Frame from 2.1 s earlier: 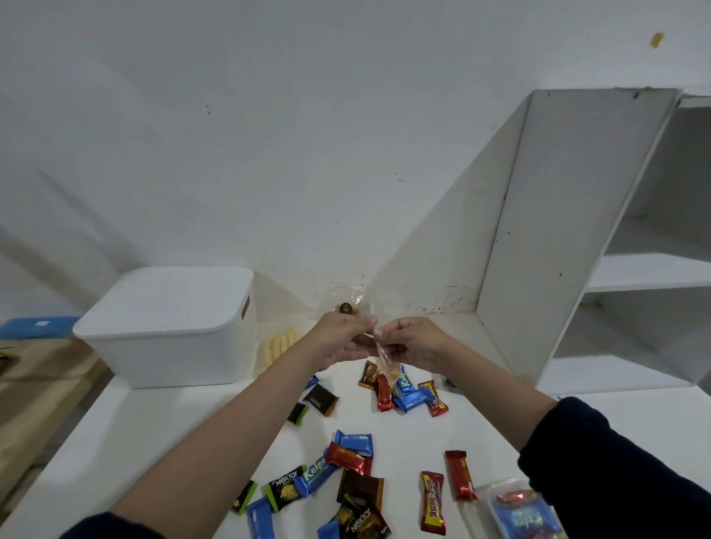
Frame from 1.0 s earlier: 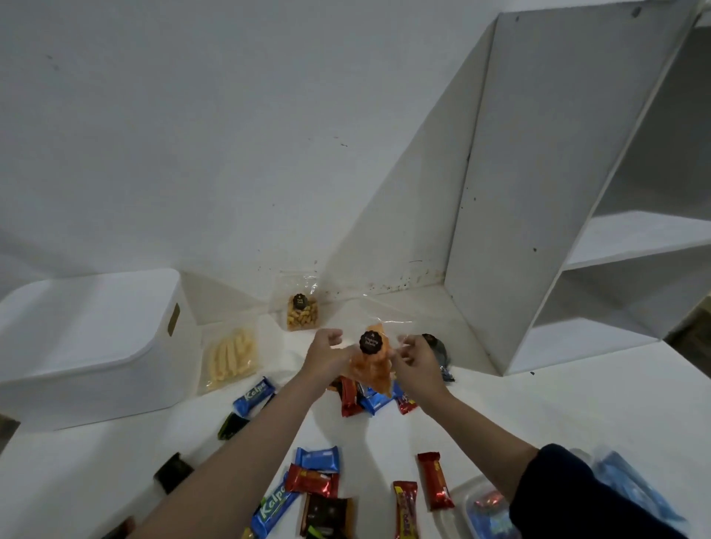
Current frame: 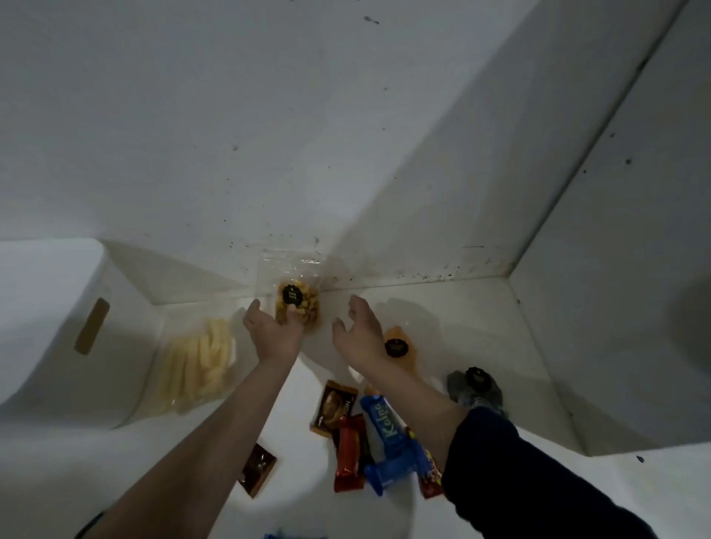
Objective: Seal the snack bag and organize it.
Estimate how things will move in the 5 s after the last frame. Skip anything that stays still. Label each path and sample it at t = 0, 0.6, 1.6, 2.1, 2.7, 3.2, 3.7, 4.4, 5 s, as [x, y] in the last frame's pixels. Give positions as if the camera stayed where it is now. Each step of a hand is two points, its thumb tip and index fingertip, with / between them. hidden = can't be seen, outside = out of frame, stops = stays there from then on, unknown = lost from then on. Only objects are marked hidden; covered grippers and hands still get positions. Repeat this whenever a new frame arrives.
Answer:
clear bag of small golden-brown snacks: [295, 301] [295, 341] outside outside outside outside outside outside outside
left hand: [293, 306]/[257, 302] [277, 313]/[275, 302] outside outside outside outside outside outside outside
right hand: [335, 318]/[351, 293] [318, 309]/[313, 310] outside outside outside outside outside outside outside

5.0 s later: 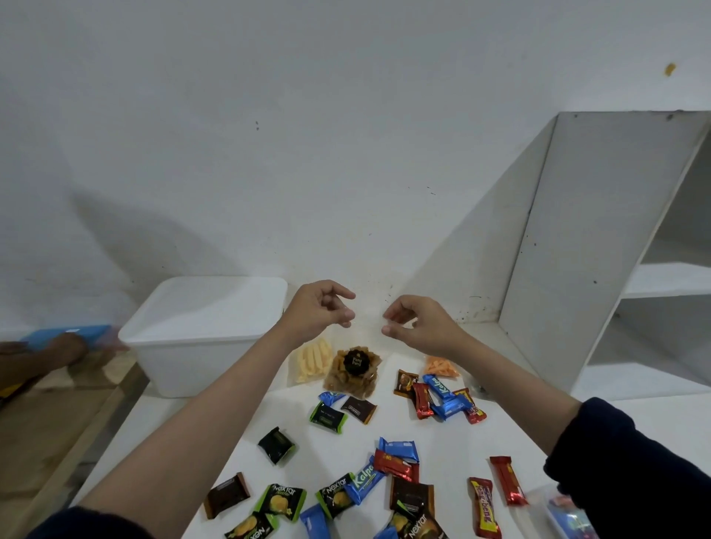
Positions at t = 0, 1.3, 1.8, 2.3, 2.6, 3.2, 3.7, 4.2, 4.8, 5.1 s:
clear bag of small golden-brown snacks: [355, 368] [381, 392] [379, 360] [376, 375] [381, 366] [388, 360] stops
clear bag of yellow snack sticks: [312, 358] [312, 358] [312, 358] [312, 358] [312, 358] [315, 350] [341, 348] [353, 356] [367, 354] [364, 358]
left hand: [353, 316]/[354, 300] [371, 341]/[373, 351] [367, 320]/[369, 326] [371, 369]/[361, 360] [375, 359]/[367, 354] [319, 365]/[308, 359] [330, 341]/[303, 334] [342, 327]/[347, 337] [358, 297]/[360, 297] [358, 298]/[356, 301]
right hand: [381, 325]/[385, 320] [376, 349]/[369, 348] [373, 367]/[383, 343] [390, 360]/[400, 350] [391, 349]/[402, 343] [333, 348]/[339, 346] [364, 365]/[363, 345] [379, 308]/[397, 283] [375, 303]/[379, 303] [376, 302]/[376, 306]

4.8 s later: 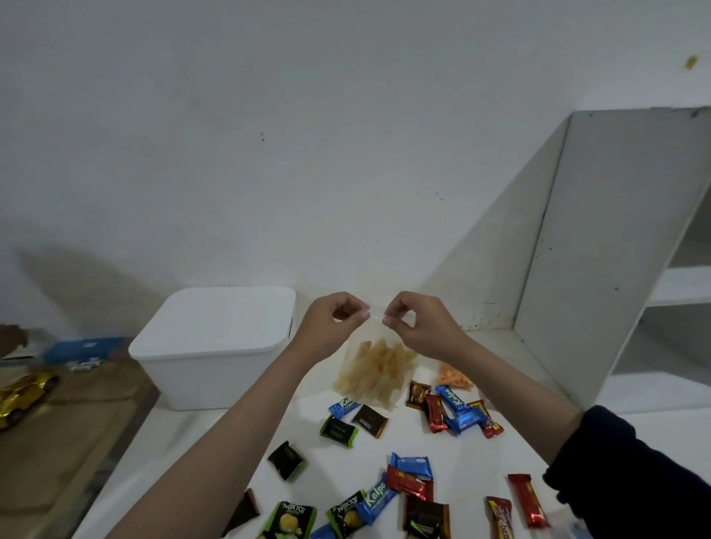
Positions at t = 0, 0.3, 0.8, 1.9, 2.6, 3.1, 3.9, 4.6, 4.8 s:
clear bag of yellow snack sticks: [375, 370] [373, 375] [374, 376] [369, 371] [375, 378] [378, 388] [374, 381] [371, 385] [359, 385]
left hand: [366, 311]/[367, 310] [366, 312]/[364, 314] [373, 311]/[370, 315] [375, 320]/[372, 321] [376, 322]/[373, 327] [375, 323]/[373, 327] [372, 321]/[371, 326] [334, 323]/[345, 312] [335, 325]/[347, 315]
right hand: [383, 317]/[387, 316] [384, 316]/[384, 319] [384, 314]/[383, 318] [382, 322]/[383, 323] [384, 325]/[385, 327] [384, 324]/[393, 327] [386, 322]/[405, 327] [401, 328]/[407, 334] [388, 342]/[390, 332]

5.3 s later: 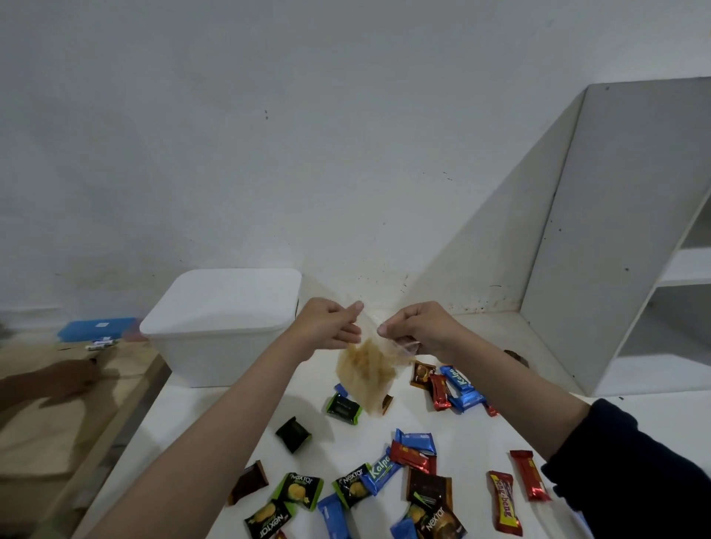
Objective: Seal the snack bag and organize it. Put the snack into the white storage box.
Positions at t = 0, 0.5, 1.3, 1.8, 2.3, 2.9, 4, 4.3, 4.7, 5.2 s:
clear bag of yellow snack sticks: [367, 369] [363, 364] [360, 368] [355, 358] [357, 349] stops
white storage box lid: [226, 300] [226, 300] [226, 300] [226, 300] [226, 300] [226, 300] [231, 302] [228, 301] [221, 283] [168, 354]
left hand: [362, 304]/[353, 321] [360, 322]/[360, 320] [349, 347]/[337, 340] [349, 346]/[343, 340] [358, 345]/[344, 334] [328, 377]/[305, 367] [182, 297]/[155, 307] [178, 296]/[155, 306] [172, 292]/[146, 290] [99, 365]/[67, 361]
right hand: [378, 336]/[384, 337] [382, 329]/[376, 330] [373, 338]/[382, 344] [365, 334]/[373, 334] [363, 339]/[369, 335] [355, 357]/[358, 349] [279, 296]/[298, 304] [281, 289]/[294, 303] [274, 280]/[292, 282] [235, 356]/[255, 348]

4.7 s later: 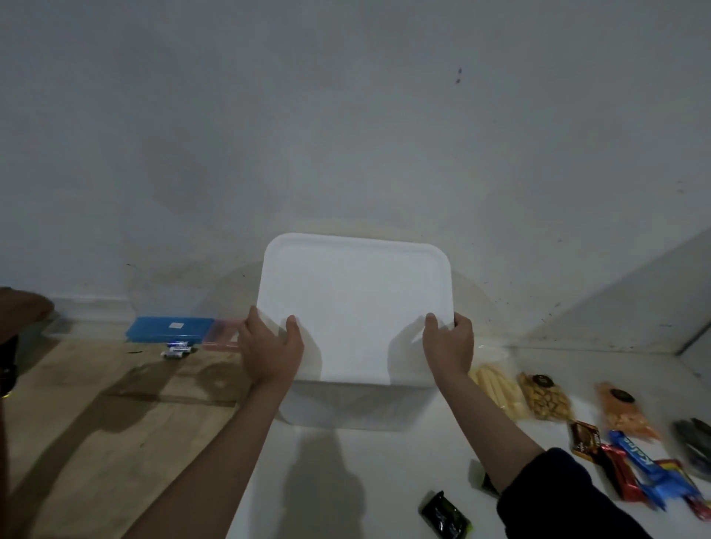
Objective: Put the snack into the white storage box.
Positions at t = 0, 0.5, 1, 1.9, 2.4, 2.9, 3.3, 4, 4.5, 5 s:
clear bag of yellow snack sticks: [499, 390] [499, 390] [499, 390] [499, 390] [499, 390] [499, 390] [499, 390] [513, 385] [528, 351] [371, 303]
clear bag of dark cookies: [694, 441] [694, 441] [694, 441] [694, 441] [694, 441] [694, 441] [694, 441] [700, 429] [634, 375] [511, 344]
white storage box lid: [354, 309] [314, 423] outside outside outside hidden hidden hidden hidden hidden
left hand: [293, 317]/[257, 310] [227, 436]/[180, 423] outside outside outside/[326, 518] [521, 457]/[471, 428] [503, 383]/[461, 392] [522, 393]/[484, 385] [531, 365]/[489, 336] [396, 317]/[339, 292]
right hand: [430, 314]/[446, 314] [414, 441]/[427, 421] outside outside outside [604, 484]/[607, 461] [613, 404]/[624, 388] [704, 439]/[701, 424] [666, 379]/[657, 357] [535, 332]/[528, 316]

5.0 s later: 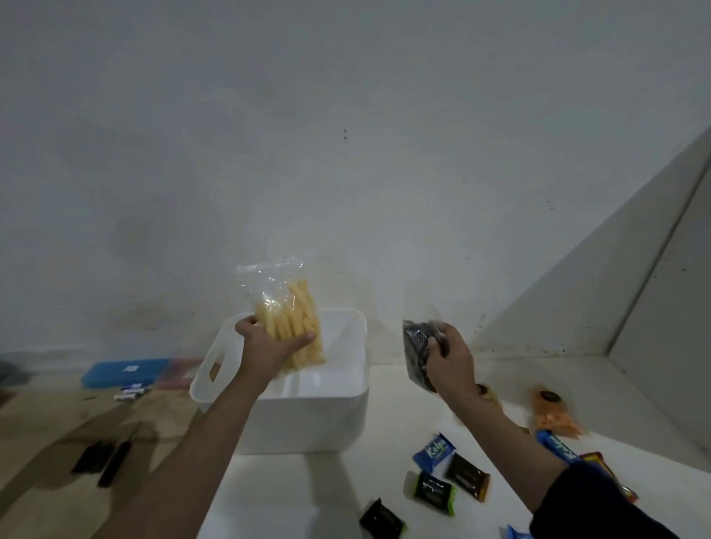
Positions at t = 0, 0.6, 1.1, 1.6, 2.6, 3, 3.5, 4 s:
clear bag of yellow snack sticks: [287, 326] [330, 365] [345, 365] [345, 373] stops
clear bag of dark cookies: [422, 352] [418, 359] [395, 318] [313, 332] [321, 375] stops
left hand: [310, 336]/[263, 319] [344, 379]/[319, 355] [339, 359]/[332, 351] [303, 344]/[295, 333] [314, 369]/[323, 363] [353, 342]/[364, 328] [466, 392]/[450, 385] [512, 406]/[451, 386]
right hand: [433, 338]/[429, 325] [427, 346]/[425, 335] [404, 307]/[402, 292] [327, 304]/[342, 302] [328, 330]/[331, 313] [391, 333]/[396, 315] [544, 403]/[545, 389] [556, 407]/[567, 406]

